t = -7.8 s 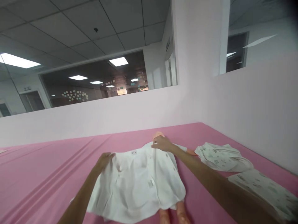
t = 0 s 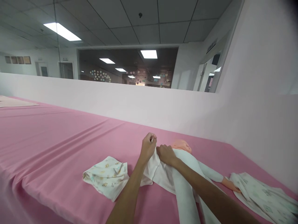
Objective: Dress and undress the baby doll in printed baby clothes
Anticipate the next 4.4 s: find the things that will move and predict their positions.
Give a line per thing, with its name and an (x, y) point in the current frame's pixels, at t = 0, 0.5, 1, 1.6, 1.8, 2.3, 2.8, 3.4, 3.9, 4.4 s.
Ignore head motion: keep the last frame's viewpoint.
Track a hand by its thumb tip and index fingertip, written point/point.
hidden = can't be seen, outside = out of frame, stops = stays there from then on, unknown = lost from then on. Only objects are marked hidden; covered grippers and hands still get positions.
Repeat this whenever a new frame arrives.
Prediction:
baby doll with white cloth body: (186, 171) (181, 170) (188, 171) (209, 175) (203, 177) (211, 175) (208, 175) (204, 175) (212, 174) (203, 172)
white baby shirt with yellow print: (158, 169) (160, 165) (158, 168) (169, 162) (174, 162) (207, 184) (203, 185) (202, 181) (206, 186) (212, 184)
left hand: (155, 140)/(157, 140) (163, 158)/(166, 156) (166, 168)/(166, 166) (210, 167)/(213, 160) (209, 169)/(212, 164) (208, 161)/(209, 157) (207, 161)/(206, 155) (207, 165)/(206, 158) (228, 170)/(223, 160) (224, 169)/(212, 165)
right hand: (158, 153)/(158, 153) (163, 143)/(162, 144) (182, 154)/(178, 154) (230, 198)/(221, 193) (238, 220)/(228, 217) unknown

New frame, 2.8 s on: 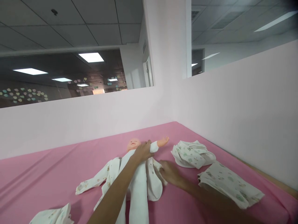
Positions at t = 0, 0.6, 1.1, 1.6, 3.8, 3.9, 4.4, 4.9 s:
baby doll with white cloth body: (137, 177) (135, 179) (137, 176) (136, 175) (124, 192) stops
white baby shirt with yellow print: (153, 177) (156, 172) (158, 175) (161, 171) (133, 176) (133, 178) (136, 182) (140, 173)
left hand: (151, 154)/(151, 148) (152, 158)/(151, 151) (162, 155)/(160, 147) (162, 154)/(157, 155) (108, 177)/(106, 186) (111, 175)/(110, 180) (128, 188)/(132, 182) unknown
right hand: (161, 169)/(160, 171) (177, 144)/(175, 145) (153, 161)/(152, 156) (165, 148)/(165, 150) (133, 190)/(134, 197) (137, 179)/(137, 184) (135, 161)/(136, 161) (135, 146)/(134, 150)

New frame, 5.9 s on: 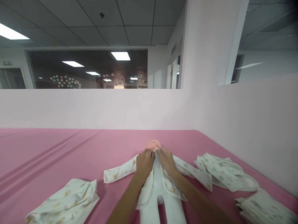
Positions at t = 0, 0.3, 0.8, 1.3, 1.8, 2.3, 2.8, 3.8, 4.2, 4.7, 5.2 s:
white baby shirt with yellow print: (161, 173) (160, 174) (154, 175) (154, 175) (155, 175) (159, 171) (158, 171) (157, 173) (156, 175) (154, 177) (154, 178)
left hand: (152, 152)/(152, 156) (152, 153)/(152, 157) (151, 156)/(152, 160) (151, 155)/(150, 160) (151, 155)/(152, 160) (153, 167)/(153, 168) (146, 166)/(148, 168) (150, 166)/(153, 167) (150, 167)/(154, 168) (153, 168)/(154, 171) (152, 169)/(154, 168)
right hand: (158, 150)/(156, 154) (155, 149)/(154, 153) (154, 157)/(151, 163) (157, 161)/(151, 159) (157, 162)/(153, 155) (165, 163)/(162, 167) (167, 158)/(166, 162) unknown

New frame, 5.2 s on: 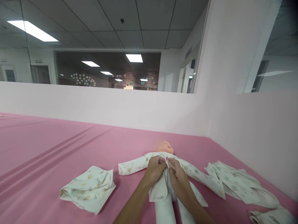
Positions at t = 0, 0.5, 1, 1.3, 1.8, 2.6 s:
white baby shirt with yellow print: (167, 174) (166, 174) (165, 174) (165, 174) (169, 168) (170, 171)
left hand: (166, 166)/(167, 165) (165, 164)/(166, 165) (165, 165)/(165, 167) (165, 164)/(165, 162) (166, 179)/(169, 181) (166, 177)/(170, 178)
right hand: (169, 167)/(168, 158) (169, 171)/(167, 159) (169, 172)/(166, 161) (168, 171)/(165, 160) (178, 184)/(175, 180) (180, 179)/(177, 184)

